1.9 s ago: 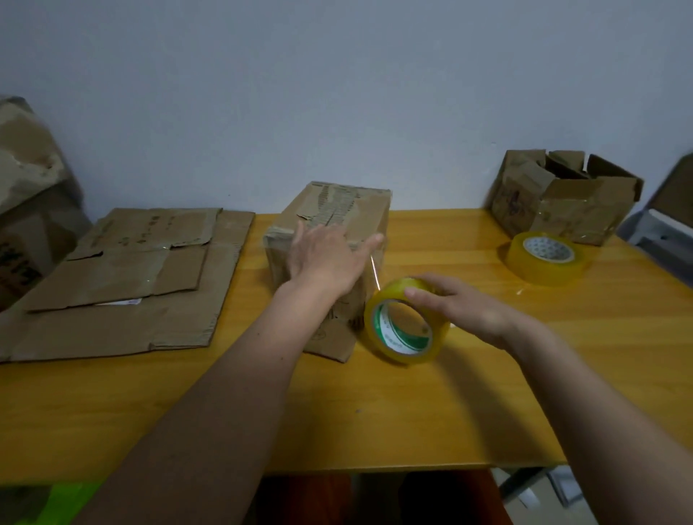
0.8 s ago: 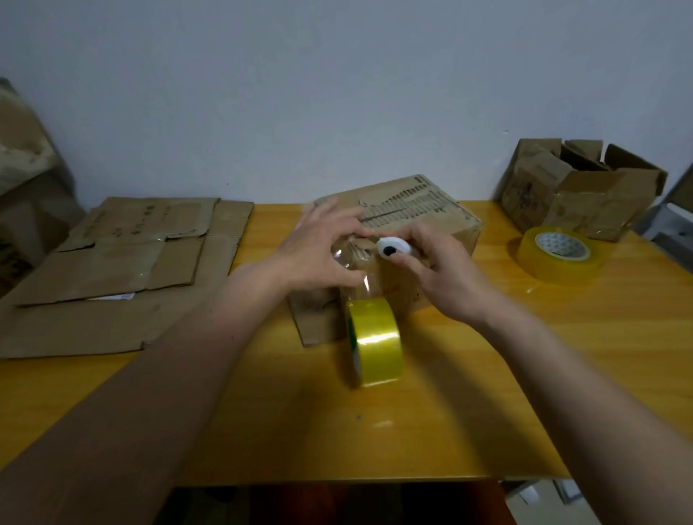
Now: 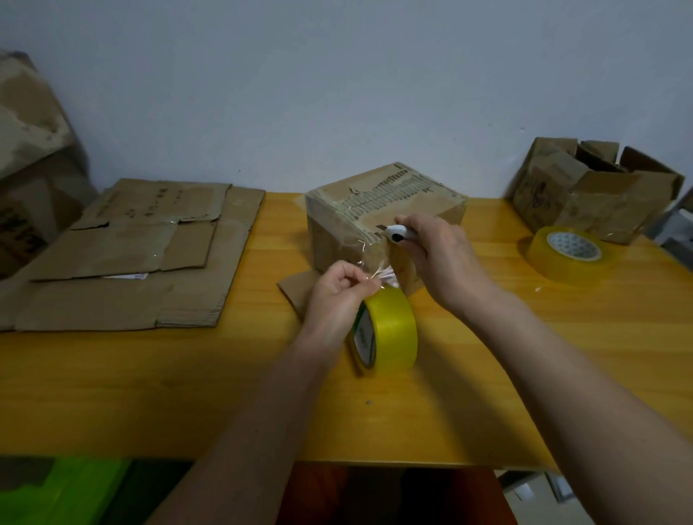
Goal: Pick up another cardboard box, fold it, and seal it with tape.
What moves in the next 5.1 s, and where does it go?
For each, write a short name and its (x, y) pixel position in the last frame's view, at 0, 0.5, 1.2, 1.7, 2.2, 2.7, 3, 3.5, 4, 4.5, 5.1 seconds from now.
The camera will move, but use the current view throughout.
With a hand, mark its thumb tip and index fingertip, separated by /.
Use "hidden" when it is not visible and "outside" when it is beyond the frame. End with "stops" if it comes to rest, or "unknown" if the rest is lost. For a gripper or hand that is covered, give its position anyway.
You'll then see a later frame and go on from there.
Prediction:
small cardboard box with red print: (383, 225) (385, 226) (385, 226) (383, 226) (385, 233) (385, 233) (385, 233) (384, 245) (360, 251) stops
yellow tape roll with green core: (384, 329) (384, 332) (375, 337) (370, 344) (407, 355) (442, 353) (487, 357) (492, 343) stops
small white box cutter: (397, 233) (389, 263) (452, 316) (452, 314) stops
left hand: (378, 282)/(368, 285) (374, 280)/(364, 286) (373, 286)/(364, 289) (360, 300)/(350, 303) (397, 302)/(376, 271) (418, 295)/(418, 294) (422, 282)/(397, 296) (344, 184)/(330, 206) (298, 202)/(348, 220) (292, 212)/(342, 235) (291, 223)/(327, 231)
right hand: (403, 239)/(396, 225) (402, 269)/(390, 256) (451, 318)/(451, 304) (371, 239)/(369, 217) (400, 283)/(410, 298) (416, 323)/(453, 257) (457, 373)/(465, 307) (408, 211)/(414, 195) (439, 194)/(388, 202) (380, 258)/(391, 214) (326, 247)/(362, 216)

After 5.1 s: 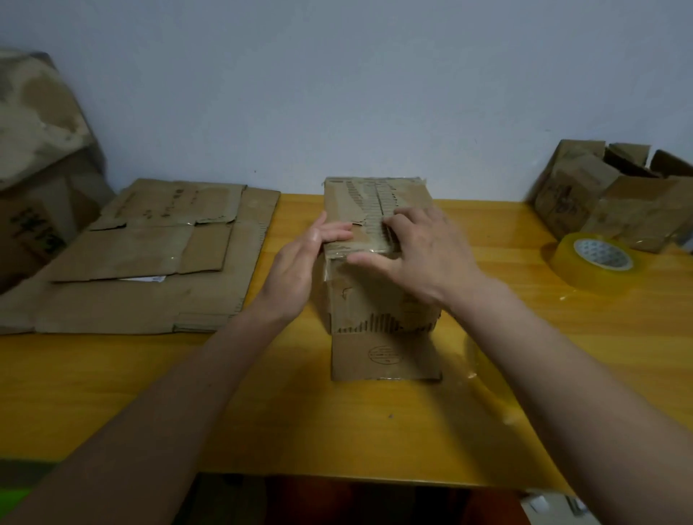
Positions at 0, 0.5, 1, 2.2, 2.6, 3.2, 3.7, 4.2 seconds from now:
small cardboard box with red print: (381, 260) (377, 259) (376, 258) (375, 239) (399, 234) (359, 235) (398, 252) (393, 255)
left hand: (315, 230)/(350, 238) (309, 252)/(337, 232) (304, 246)/(335, 232) (393, 207)/(368, 189) (426, 236)/(437, 198) (413, 231)/(401, 199) (387, 245)/(389, 218) (425, 296)/(434, 257)
right hand: (351, 256)/(385, 222) (334, 264)/(357, 217) (321, 271)/(343, 226) (433, 237)/(439, 215) (498, 301)/(498, 293) (445, 262)/(420, 256) (444, 234)/(428, 216) (481, 300)/(483, 271)

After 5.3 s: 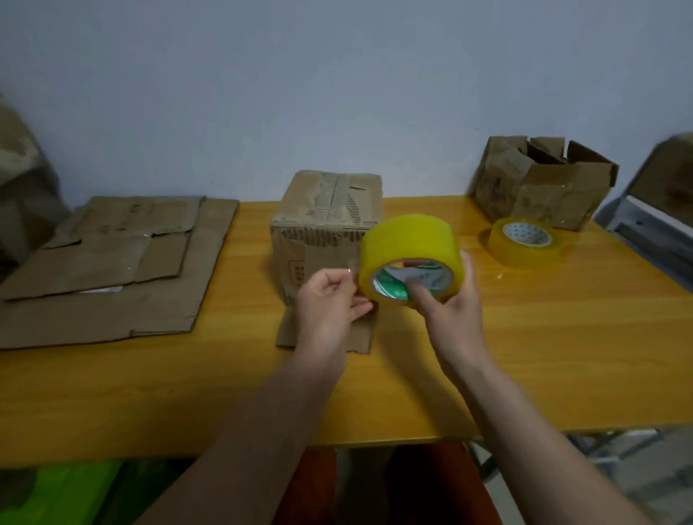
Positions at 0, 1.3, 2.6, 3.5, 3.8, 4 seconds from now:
small cardboard box with red print: (327, 245) (327, 245) (323, 237) (348, 223) (355, 222) (367, 224)
yellow tape roll with green core: (412, 260) (439, 264) (413, 257) (344, 290) stops
left hand: (350, 272)/(356, 278) (249, 232)/(253, 242) (251, 221)/(268, 209) (338, 228)/(329, 200) (345, 241)/(333, 203) (342, 243)/(337, 205)
right hand: (404, 278)/(432, 243) (467, 272)/(453, 219) (433, 260)/(418, 220) (343, 271)/(340, 245) (436, 266)/(435, 264) (453, 286)/(460, 288)

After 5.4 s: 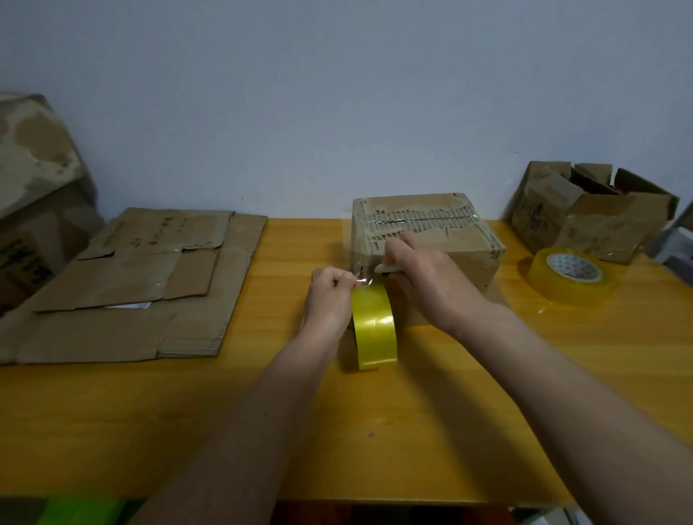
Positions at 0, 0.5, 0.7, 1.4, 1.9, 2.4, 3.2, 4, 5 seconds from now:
small cardboard box with red print: (424, 249) (424, 249) (424, 249) (424, 249) (424, 249) (424, 249) (424, 259) (350, 279) (341, 283)
yellow tape roll with green core: (374, 326) (358, 333) (356, 337) (382, 357) (391, 359) (399, 351) (459, 374) stops
small white box cutter: (388, 268) (440, 348) (441, 331) stops
left hand: (349, 274)/(359, 282) (353, 276)/(365, 286) (351, 283)/(362, 292) (380, 334)/(358, 301) (389, 333)/(378, 310) (369, 314)/(370, 311) (393, 191)/(382, 195) (306, 232)/(328, 234) (335, 323)/(318, 246)
right hand: (391, 268)/(392, 265) (450, 342)/(445, 337) (395, 266)/(395, 261) (369, 305)/(377, 314) (386, 309)/(386, 320) (378, 341)/(397, 283) (423, 277)/(422, 243) (405, 206)/(368, 223) (340, 276)/(364, 236)

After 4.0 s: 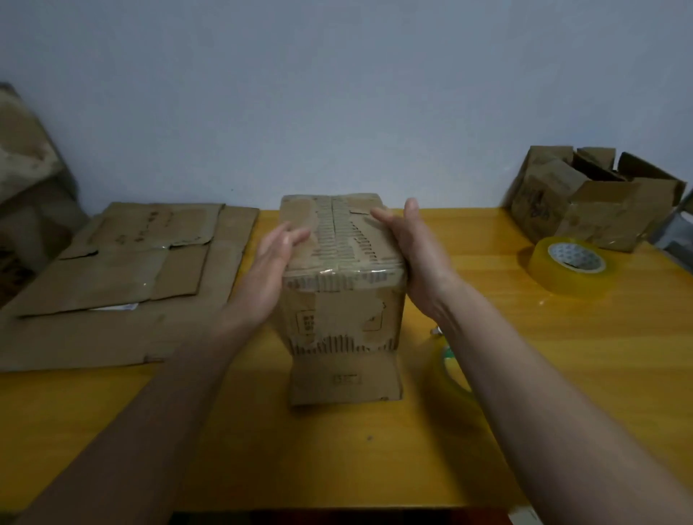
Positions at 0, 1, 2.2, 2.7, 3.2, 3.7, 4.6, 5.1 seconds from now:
small cardboard box with red print: (342, 279) (332, 284) (329, 284) (332, 284) (325, 285) (339, 274) (320, 268) (302, 244)
left hand: (294, 232)/(318, 232) (327, 328)/(308, 245) (248, 298)/(288, 251) (269, 274)/(288, 254) (298, 250)/(309, 251) (288, 257)/(304, 247) (357, 255)/(296, 211) (223, 237)/(189, 225)
right hand: (399, 201)/(360, 220) (331, 279)/(356, 233) (261, 288)/(295, 243) (285, 309)/(295, 241) (312, 280)/(323, 229) (372, 232)/(359, 236) (395, 295)/(411, 290) (395, 232)/(371, 222)

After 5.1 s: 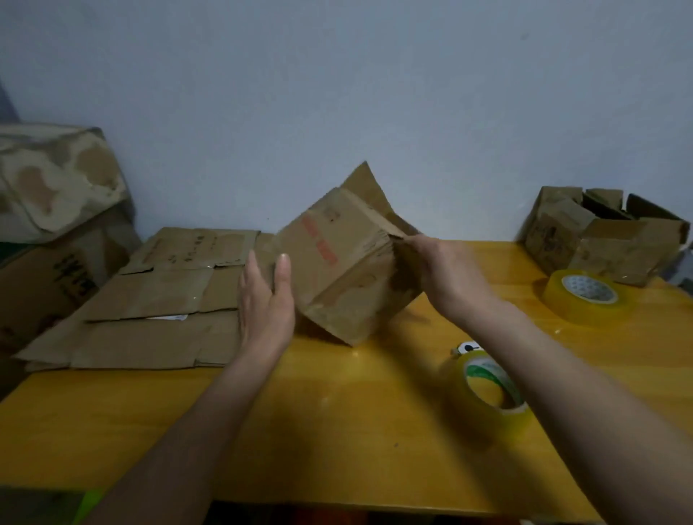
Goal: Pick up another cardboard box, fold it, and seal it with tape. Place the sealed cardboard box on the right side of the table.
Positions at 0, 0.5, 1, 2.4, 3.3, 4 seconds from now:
small cardboard box with red print: (344, 263) (343, 281) (401, 269) (497, 238) stops
flattened cardboard box with handwriting: (182, 272) (182, 272) (182, 272) (182, 272) (191, 273) (290, 247)
left hand: (285, 254)/(251, 244) (286, 274)/(239, 266) (365, 264)/(333, 230) (355, 311)/(350, 294) (166, 291)/(169, 299) (249, 294)/(250, 287)
right hand: (424, 255)/(403, 246) (449, 264)/(471, 228) (464, 251)/(460, 227) (425, 289)/(415, 274) (223, 333)/(223, 305) (321, 290)/(321, 287)

